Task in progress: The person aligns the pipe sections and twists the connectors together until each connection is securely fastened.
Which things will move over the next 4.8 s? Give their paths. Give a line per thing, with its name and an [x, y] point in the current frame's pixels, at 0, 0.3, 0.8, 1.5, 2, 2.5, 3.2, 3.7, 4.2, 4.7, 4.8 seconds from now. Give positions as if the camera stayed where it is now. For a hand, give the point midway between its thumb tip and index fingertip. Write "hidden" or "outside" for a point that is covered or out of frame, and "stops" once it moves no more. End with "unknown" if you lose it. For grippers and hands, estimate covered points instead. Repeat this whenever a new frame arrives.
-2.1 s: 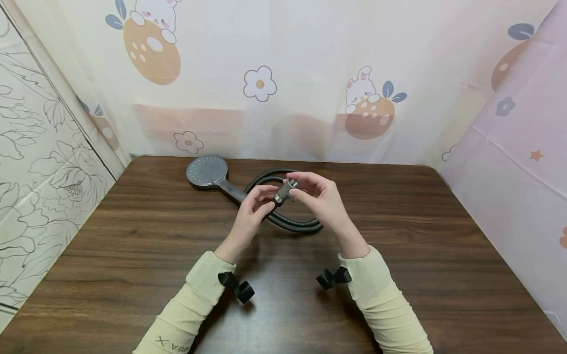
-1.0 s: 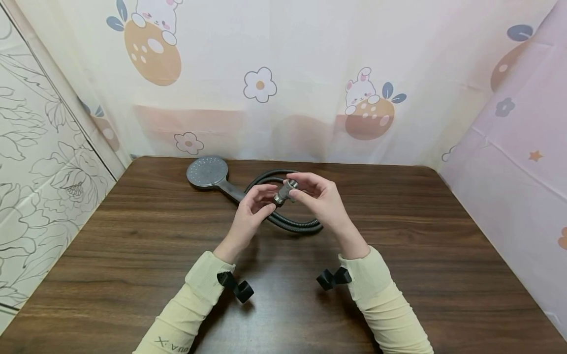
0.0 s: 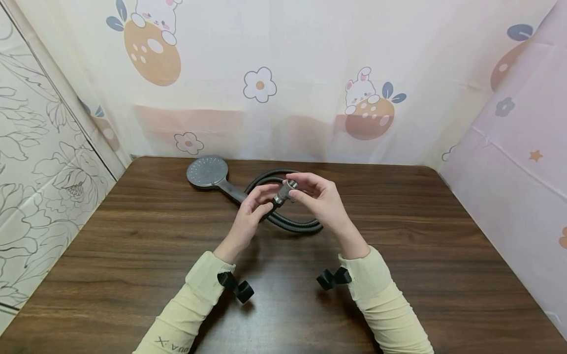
left hand: [283, 194] [283, 195] [285, 195] [283, 199] [286, 199] [289, 199] [288, 204] [287, 204] [289, 202] [287, 209] [286, 212]

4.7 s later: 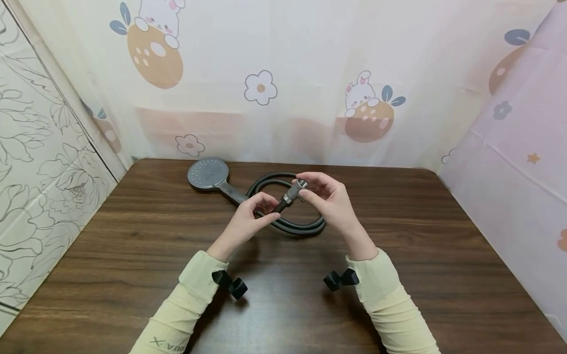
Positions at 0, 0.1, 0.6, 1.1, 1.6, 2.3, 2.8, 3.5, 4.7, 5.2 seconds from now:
silver metal angle valve: [295, 190] [296, 192] [300, 193] [299, 195] [301, 200] [301, 204] [301, 206] [300, 211] [301, 234] [300, 239]
left hand: [287, 210] [286, 213] [284, 218] [282, 219] [280, 221] [275, 219] [275, 219] [272, 218] [274, 226] [273, 229]
right hand: [307, 184] [308, 186] [312, 188] [311, 189] [312, 194] [312, 200] [312, 203] [312, 208] [312, 235] [311, 240]

